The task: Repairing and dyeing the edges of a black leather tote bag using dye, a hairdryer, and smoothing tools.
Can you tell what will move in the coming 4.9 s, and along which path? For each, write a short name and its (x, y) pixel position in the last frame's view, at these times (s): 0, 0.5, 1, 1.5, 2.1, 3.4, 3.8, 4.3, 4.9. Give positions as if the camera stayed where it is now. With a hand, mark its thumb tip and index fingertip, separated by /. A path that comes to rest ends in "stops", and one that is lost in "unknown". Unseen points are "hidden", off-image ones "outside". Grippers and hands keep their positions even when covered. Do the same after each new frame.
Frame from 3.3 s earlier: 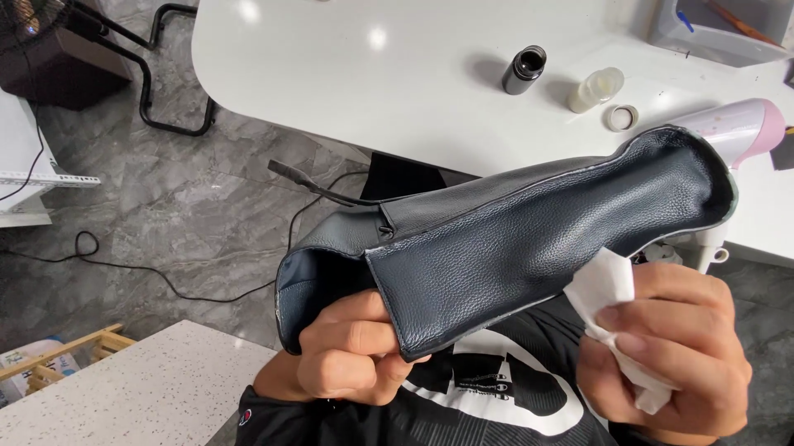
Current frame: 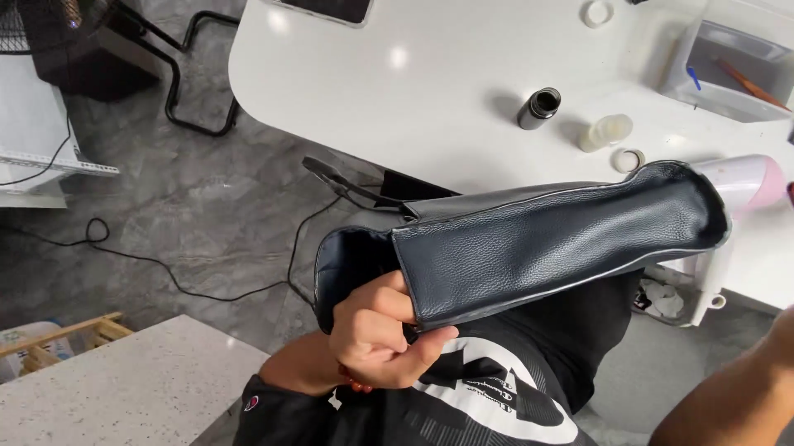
black leather tote bag: (521, 254) (477, 276) (471, 274) (472, 268) (478, 267) stops
small dark sandpaper piece: hidden (508, 379) (501, 353) (509, 374) (484, 358) (512, 374) (493, 355) (477, 351) (470, 352)
left hand: (450, 328)/(400, 332) (424, 352)/(372, 375) (432, 351)/(379, 376) (433, 366)/(378, 372) (441, 367)/(382, 374) (437, 374)/(375, 379) (436, 372)/(380, 374) (434, 367)/(373, 378) (432, 373)/(370, 382)
right hand: (729, 271)/(748, 258) (522, 370)/(532, 367) (504, 354)/(503, 361) (495, 356)/(513, 368) (484, 346)/(492, 340) (511, 359)/(523, 358) (496, 365)/(498, 355) (473, 383)/(479, 359) (469, 375)/(480, 361)

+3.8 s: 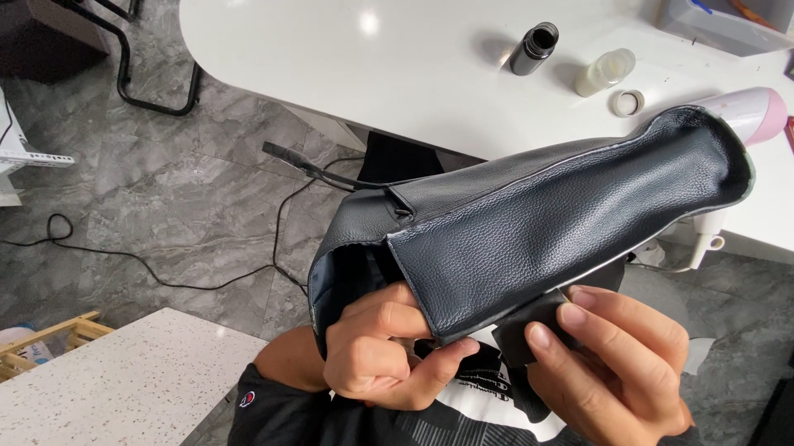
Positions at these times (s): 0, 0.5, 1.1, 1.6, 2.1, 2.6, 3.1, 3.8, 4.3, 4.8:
small dark sandpaper piece: (528, 327) (522, 323) (518, 325) (513, 328) (522, 323) (514, 329) (510, 334) (619, 371) (512, 337) (474, 373)
left hand: (472, 345)/(412, 348) (470, 340)/(406, 353) (467, 347)/(401, 358) (469, 350)/(405, 355) (468, 352)/(406, 354) (468, 354)/(402, 355) (464, 329)/(413, 353) (458, 331)/(412, 356) (461, 336)/(421, 364) (458, 343)/(414, 367)
right hand: (527, 337)/(540, 327) (517, 358)/(527, 333) (517, 350)/(531, 335) (512, 352)/(525, 341) (511, 352)/(527, 335) (519, 349)/(538, 335) (505, 348)/(534, 350) (581, 370)/(630, 369) (510, 340)/(529, 338) (483, 374)/(501, 367)

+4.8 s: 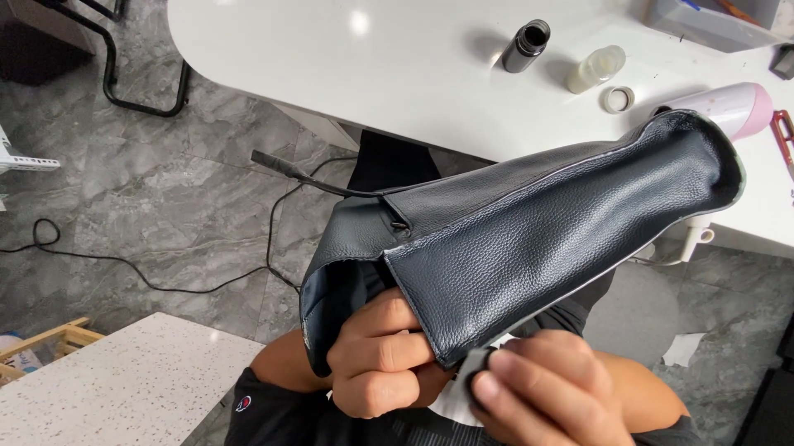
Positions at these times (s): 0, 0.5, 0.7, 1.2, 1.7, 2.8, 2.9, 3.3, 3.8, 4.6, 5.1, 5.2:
black leather tote bag: (515, 235) (511, 236) (513, 237) (509, 236) (520, 233) (520, 232) (522, 233) (519, 234) (526, 234) stops
small dark sandpaper piece: (473, 374) (489, 360) (496, 364) (488, 367) (498, 363) (522, 321) (513, 324) (525, 316) (518, 326) (524, 321) (536, 392) (516, 390)
left hand: (456, 345)/(413, 371) (470, 342)/(410, 368) (472, 356)/(408, 373) (472, 355)/(404, 374) (470, 358)/(403, 370) (457, 358)/(395, 351) (460, 362)/(398, 355) (456, 366)/(393, 363) (461, 370)/(400, 362) (462, 367)/(398, 366) (456, 365)/(390, 360) (456, 363)/(392, 360)
right hand: (481, 375)/(500, 369) (473, 363)/(499, 364) (485, 368)/(514, 368) (489, 369)/(518, 366) (486, 358)/(516, 358) (515, 356)/(514, 345) (515, 354)/(516, 341) (521, 350)/(523, 342) (520, 361)/(517, 357) (517, 356)/(519, 352) (522, 375)/(554, 376) (506, 377)/(534, 370)

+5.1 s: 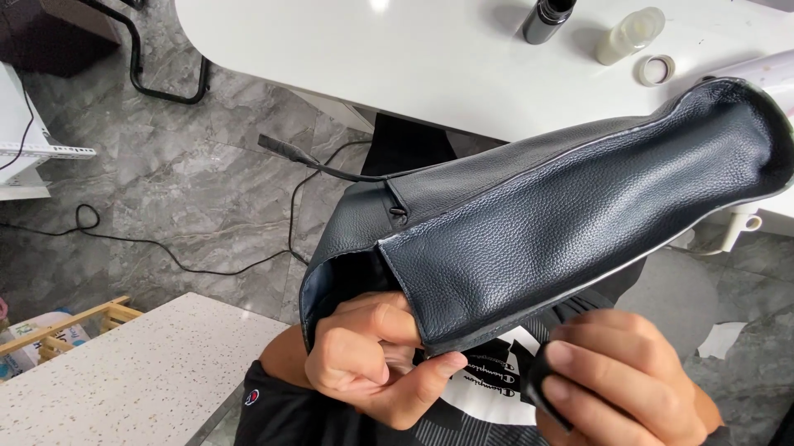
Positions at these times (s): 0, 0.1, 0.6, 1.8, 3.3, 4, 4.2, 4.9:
black leather tote bag: (533, 217) (534, 216) (535, 216) (533, 226) (511, 224) (514, 229) (515, 228) (525, 231)
small dark sandpaper piece: (540, 387) (518, 384) (476, 382) hidden (504, 367) (508, 347) (514, 341) (493, 360)
left hand: (454, 357)/(385, 351) (454, 355)/(386, 352) (455, 356)/(387, 353) (442, 352)/(391, 368) (468, 356)/(427, 372) (469, 350)/(425, 377) (470, 356)/(426, 378) (478, 358)/(424, 384)
right hand: (526, 368)/(559, 370) (509, 370)/(537, 364) (479, 361)/(500, 355) (450, 348)/(462, 348) (506, 371)/(511, 382) (514, 368)/(503, 370) (520, 368)/(511, 371) (517, 362)/(501, 372)

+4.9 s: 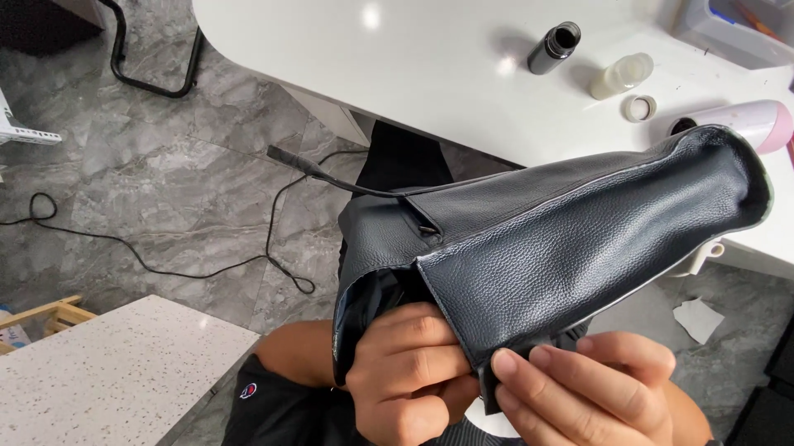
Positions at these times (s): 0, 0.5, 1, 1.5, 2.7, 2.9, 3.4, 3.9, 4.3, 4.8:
black leather tote bag: (540, 248) (533, 248) (526, 251) (535, 251) (532, 252) (538, 252) (531, 250) (514, 258) stops
small dark sandpaper piece: (502, 369) (507, 364) (518, 354) (502, 365) (562, 325) (512, 361) (578, 316) (623, 352) (599, 364) (551, 354)
left hand: (494, 366)/(441, 391) (493, 372)/(444, 394) (496, 359)/(443, 390) (473, 378)/(423, 396) (469, 374)/(413, 389) (479, 372)/(422, 392) (471, 358)/(438, 362) (453, 364)/(421, 373) (426, 364)/(414, 374) (429, 358)/(411, 354)
right hand: (524, 371)/(511, 381) (512, 382)/(500, 385) (524, 394)/(509, 391) (530, 380)/(514, 372) (549, 378)/(546, 351) (545, 387)/(527, 369) (571, 356)/(563, 336) (605, 356)/(621, 353) (590, 382)/(600, 376) (559, 400)/(545, 377)

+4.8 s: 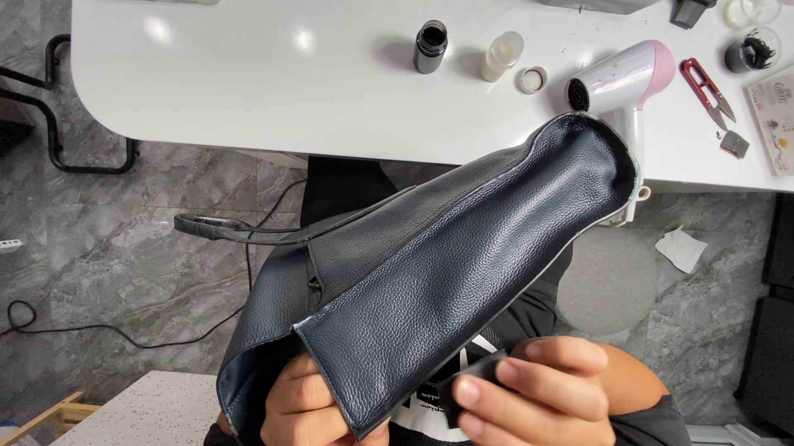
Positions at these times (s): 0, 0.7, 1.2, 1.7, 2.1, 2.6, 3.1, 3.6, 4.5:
black leather tote bag: (428, 282) (435, 275) (442, 276) (430, 282) (421, 284) (411, 288) (423, 287) (426, 281) (423, 280)
small dark sandpaper piece: (469, 378) (457, 358) (445, 363) (449, 365) (434, 381) (420, 380) (419, 398) (412, 397) (421, 400)
left hand: (358, 407)/(349, 401) (377, 425)/outside (386, 416)/(331, 442) (383, 415)/(334, 445) (396, 423)/(346, 443) (393, 413)/outside (399, 414)/outside (400, 395)/(350, 443) (403, 411)/(350, 445)
right hand: (479, 425)/(466, 403) (484, 376)/(473, 371) (461, 395)/(460, 374) (453, 416)/(449, 396) (436, 422)/(429, 411) (430, 433)/(425, 414) (442, 429)/(431, 422) (431, 430)/(420, 418) (460, 438)/(439, 421)

